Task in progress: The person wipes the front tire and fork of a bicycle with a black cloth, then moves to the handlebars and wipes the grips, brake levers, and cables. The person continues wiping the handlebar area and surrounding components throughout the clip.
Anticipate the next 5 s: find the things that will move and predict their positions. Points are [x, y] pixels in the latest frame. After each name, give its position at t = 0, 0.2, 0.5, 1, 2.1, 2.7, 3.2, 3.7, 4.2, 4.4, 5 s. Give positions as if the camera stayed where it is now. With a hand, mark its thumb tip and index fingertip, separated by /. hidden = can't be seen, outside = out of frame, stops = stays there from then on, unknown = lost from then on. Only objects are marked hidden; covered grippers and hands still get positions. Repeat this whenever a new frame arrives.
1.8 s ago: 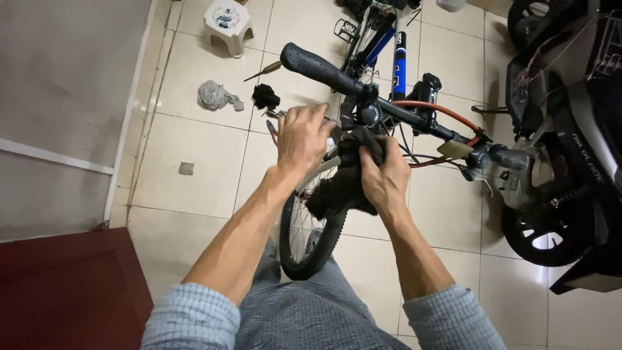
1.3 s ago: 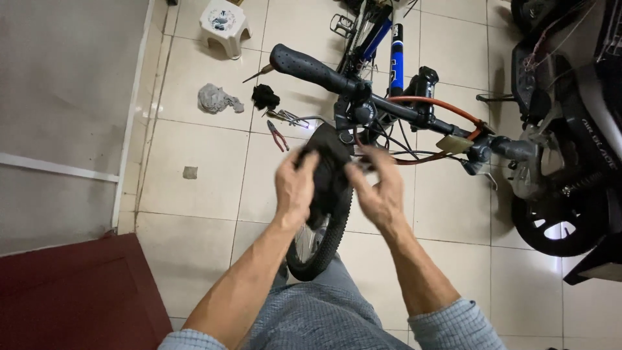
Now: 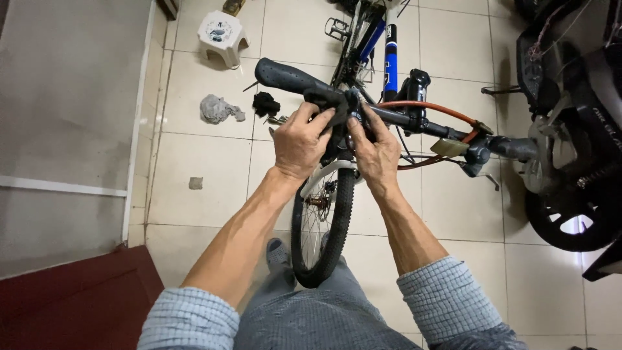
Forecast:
black cloth: [328, 107] [334, 86] [338, 93] [332, 110] [337, 92] [334, 90] [335, 88] [305, 126] [309, 113] [306, 138] [249, 154]
left hand: [331, 123]/[334, 112] [342, 103]/[343, 92] [343, 84]/[344, 72] [338, 117]/[338, 108] [347, 123]/[342, 100] [338, 117]/[337, 100] [338, 113]/[338, 100] [302, 142]/[303, 132] [312, 130]/[316, 119] [301, 137]/[299, 120] [317, 141]/[316, 121]

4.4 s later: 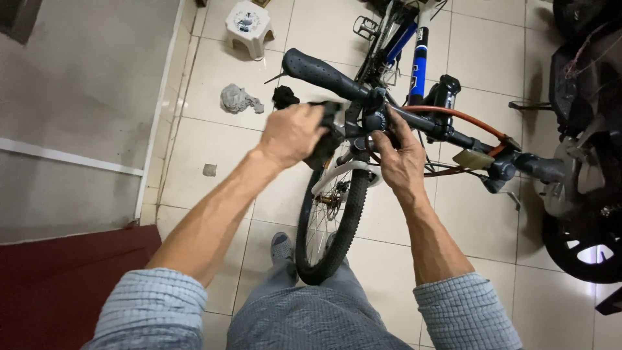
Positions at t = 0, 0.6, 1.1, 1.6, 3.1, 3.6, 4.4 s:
black cloth: [326, 136] [267, 146] [324, 145] [328, 120] [427, 119] [424, 153] [488, 180]
blue and black bicycle: [391, 122] [388, 125] [388, 123] [391, 121] [416, 126] [416, 132] [420, 132]
left hand: [321, 134]/[320, 116] [337, 140]/[338, 119] [332, 115]/[317, 126] [336, 129]/[334, 112] [391, 134]/[354, 102] stops
right hand: [376, 132]/[388, 107] [373, 133]/[385, 107] [376, 133]/[389, 109] [378, 133]/[390, 108] [436, 137]/[437, 126] [436, 137]/[422, 122] [482, 143]/[466, 132]

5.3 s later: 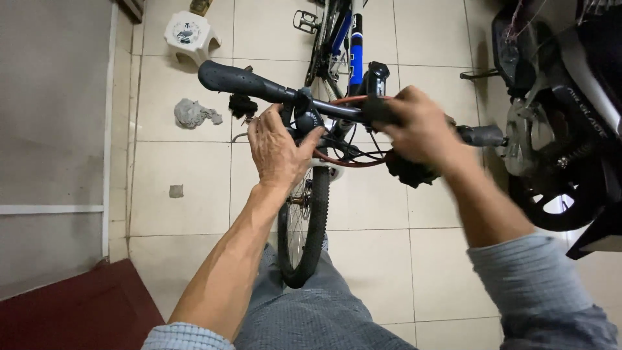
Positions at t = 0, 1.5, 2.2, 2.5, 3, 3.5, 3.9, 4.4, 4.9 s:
black cloth: [398, 146] [391, 145] [406, 145] [416, 125] [552, 167] [460, 159] [488, 166] [467, 185] [436, 163]
blue and black bicycle: [338, 122] [336, 122] [337, 119] [345, 124] [357, 129] [371, 129] stops
right hand: [384, 128]/[386, 111] [383, 123]/[385, 111] [370, 82]/[381, 76] [403, 68]/[405, 58] outside [472, 143]/[481, 123] [506, 149]/[516, 141] [484, 171]/[498, 164] [452, 159]/[460, 151]

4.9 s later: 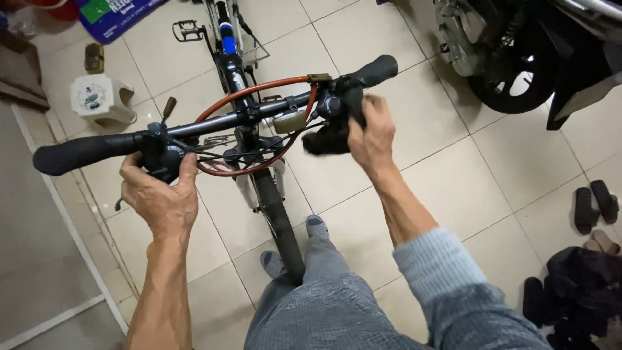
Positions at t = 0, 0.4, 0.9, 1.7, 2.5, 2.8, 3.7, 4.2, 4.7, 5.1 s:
black cloth: [338, 126] [346, 133] [338, 147] [252, 221] [230, 218] [250, 170] [231, 174] [276, 191] [272, 178] [294, 162]
blue and black bicycle: [248, 128] [243, 128] [240, 131] [212, 152] [215, 144] [217, 146] [220, 136] [230, 135] stops
left hand: [197, 160]/[142, 156] [197, 158]/[141, 153] [197, 160]/[140, 154] [163, 183]/[138, 173] [157, 182]/[143, 178] [160, 182]/[146, 178] [159, 181]/[143, 176] stops
right hand: [351, 115]/[354, 104] [349, 117]/[352, 110] [350, 135]/[352, 128] [257, 193]/[257, 183] [223, 187]/[235, 165] [250, 175]/[244, 157] [207, 151]/[205, 145] [272, 199]/[279, 173] [290, 151]/[290, 142] [306, 124]/[309, 117]

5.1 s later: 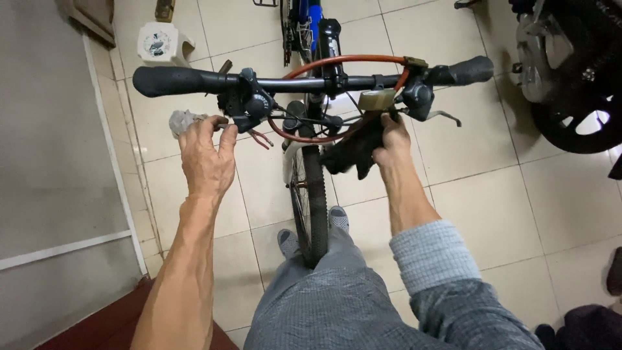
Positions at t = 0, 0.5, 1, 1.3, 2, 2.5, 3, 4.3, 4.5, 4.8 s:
black cloth: [356, 146] [351, 136] [341, 112] [337, 113] [329, 147] [329, 132] [328, 137] [324, 134] [322, 134] [326, 143]
blue and black bicycle: [315, 100] [318, 99] [326, 98] [328, 97] [328, 100] [330, 98] [331, 99] [327, 99] stops
right hand: [380, 109]/[383, 104] [332, 120]/[339, 112] [333, 81]/[339, 67] [340, 94]/[344, 87] [338, 132]/[338, 128] [337, 101]/[332, 93] [324, 105]/[332, 106] [329, 91]/[329, 105] [324, 101]/[336, 99] [326, 126]/[339, 118]

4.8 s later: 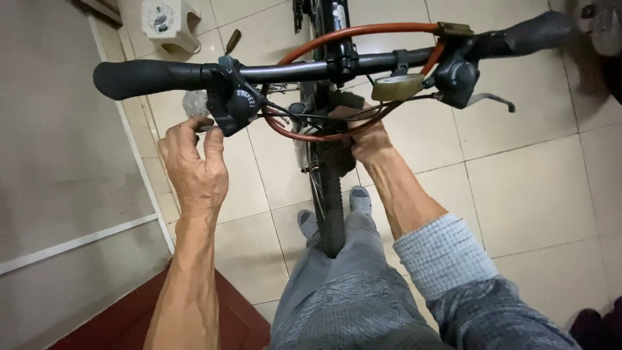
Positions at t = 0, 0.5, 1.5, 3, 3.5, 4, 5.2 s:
black cloth: [338, 131] [332, 125] [335, 122] [344, 119] [343, 118] [349, 120] [348, 111]
blue and black bicycle: [328, 87] [328, 85] [298, 96] [313, 85] [313, 82] [307, 87] [303, 84]
right hand: [337, 111]/[353, 100] [321, 92]/[331, 82] [321, 116]/[325, 119] [347, 106]/[350, 103] [348, 98]/[354, 93] [357, 112]/[358, 118] [351, 83]/[361, 86]

